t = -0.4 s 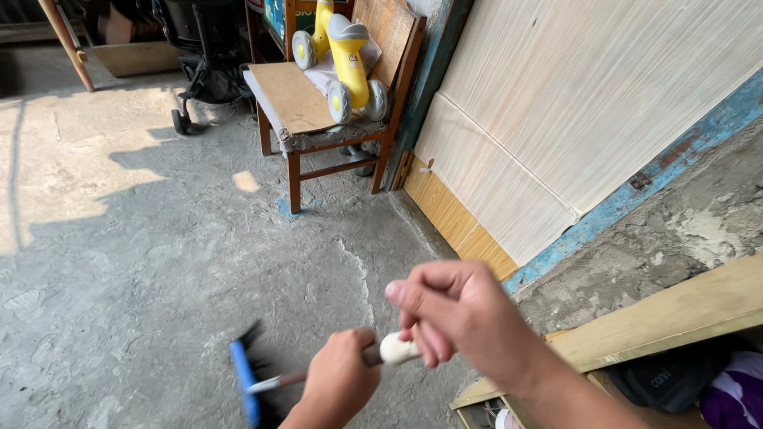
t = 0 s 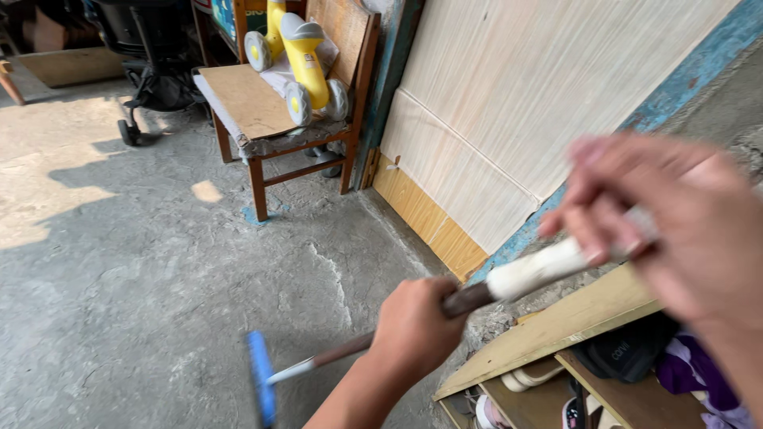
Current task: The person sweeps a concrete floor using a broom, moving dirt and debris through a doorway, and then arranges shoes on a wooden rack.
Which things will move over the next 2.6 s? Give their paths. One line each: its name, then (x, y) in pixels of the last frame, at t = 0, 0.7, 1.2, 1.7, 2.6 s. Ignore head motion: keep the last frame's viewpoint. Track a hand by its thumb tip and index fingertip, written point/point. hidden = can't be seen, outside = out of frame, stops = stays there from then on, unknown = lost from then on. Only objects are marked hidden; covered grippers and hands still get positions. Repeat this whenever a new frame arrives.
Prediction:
broom with blue head: (353, 347) (223, 391) (333, 295) (235, 392) (240, 400)
left hand: (456, 312)/(446, 318) (341, 351)/(326, 356) (433, 276)/(423, 271) (358, 344)/(346, 350) (344, 360)/(343, 364)
right hand: (562, 178)/(549, 206) (359, 274)/(377, 307) (380, 206)/(399, 238) (392, 265)/(408, 296) (376, 281)/(390, 311)

